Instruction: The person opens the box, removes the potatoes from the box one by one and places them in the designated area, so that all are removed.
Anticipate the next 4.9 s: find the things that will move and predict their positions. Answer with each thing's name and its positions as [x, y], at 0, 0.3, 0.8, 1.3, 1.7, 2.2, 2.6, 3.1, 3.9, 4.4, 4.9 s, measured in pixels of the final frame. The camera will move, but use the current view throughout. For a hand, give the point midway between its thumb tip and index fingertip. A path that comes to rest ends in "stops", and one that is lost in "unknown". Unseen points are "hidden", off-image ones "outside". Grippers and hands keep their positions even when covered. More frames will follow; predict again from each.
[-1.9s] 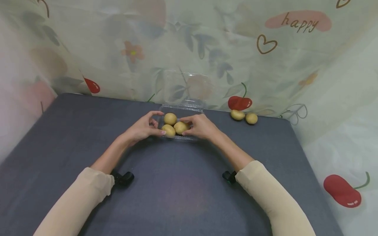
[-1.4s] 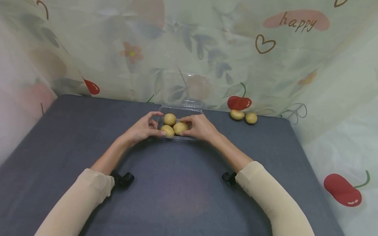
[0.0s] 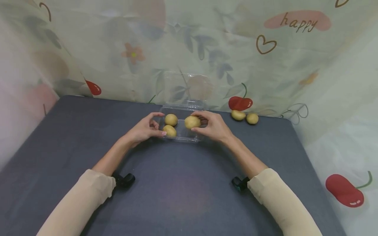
large oval yellow potato: [193, 123] [198, 121] [210, 120] [220, 121] [227, 122] [236, 122] [237, 123] stops
right hand: [191, 124] [197, 122] [209, 120] [219, 120] [225, 121] [234, 122] [236, 122] [236, 123] [239, 120] [236, 117] [226, 115]

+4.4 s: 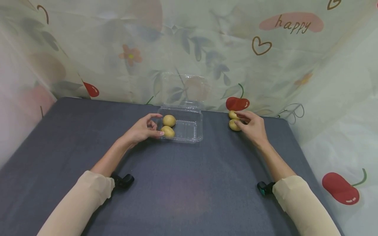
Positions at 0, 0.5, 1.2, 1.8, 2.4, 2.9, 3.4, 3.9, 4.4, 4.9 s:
right hand: [233, 117] [223, 116] [205, 114] [189, 114] [180, 114] [173, 117] [169, 118] [167, 120] [167, 121] [170, 119]

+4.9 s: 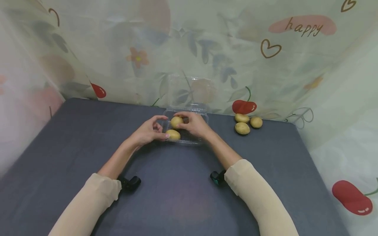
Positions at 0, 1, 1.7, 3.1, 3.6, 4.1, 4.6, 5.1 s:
round yellow potato: [177, 123] [193, 116] [205, 117] [234, 118] [240, 118] [248, 122] [254, 125] [257, 128]
right hand: [176, 121] [192, 115] [203, 116] [230, 116] [238, 117] [245, 120] [250, 123] [254, 125]

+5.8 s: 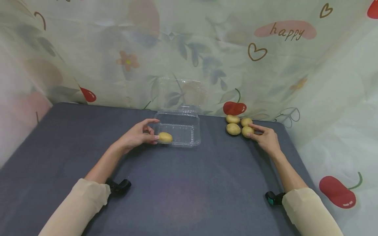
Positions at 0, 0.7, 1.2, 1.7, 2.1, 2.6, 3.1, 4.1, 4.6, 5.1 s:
right hand: [245, 129] [245, 129] [247, 128] [247, 125] [241, 122] [233, 121] [225, 122] [205, 127] [196, 127] [188, 128]

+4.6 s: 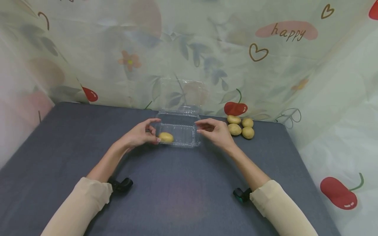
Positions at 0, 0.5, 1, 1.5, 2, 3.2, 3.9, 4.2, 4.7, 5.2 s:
small oblong yellow potato: [166, 138] [166, 138] [166, 138] [166, 138] [166, 138] [167, 134] [171, 129] [175, 127] [183, 124] [191, 123]
right hand: [197, 127] [189, 127] [181, 128] [175, 129] [170, 132] [165, 132] [169, 127] [173, 125] [180, 123] [189, 121]

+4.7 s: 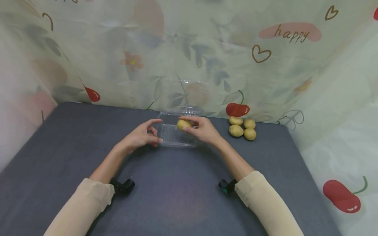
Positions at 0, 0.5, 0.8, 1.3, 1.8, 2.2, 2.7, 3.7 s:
small oblong yellow potato: [184, 125] [192, 123] [197, 124] [204, 125] [215, 127] [222, 129] [229, 131] [240, 138]
right hand: [182, 124] [191, 122] [195, 122] [202, 123] [213, 125] [220, 127] [228, 130] [239, 136]

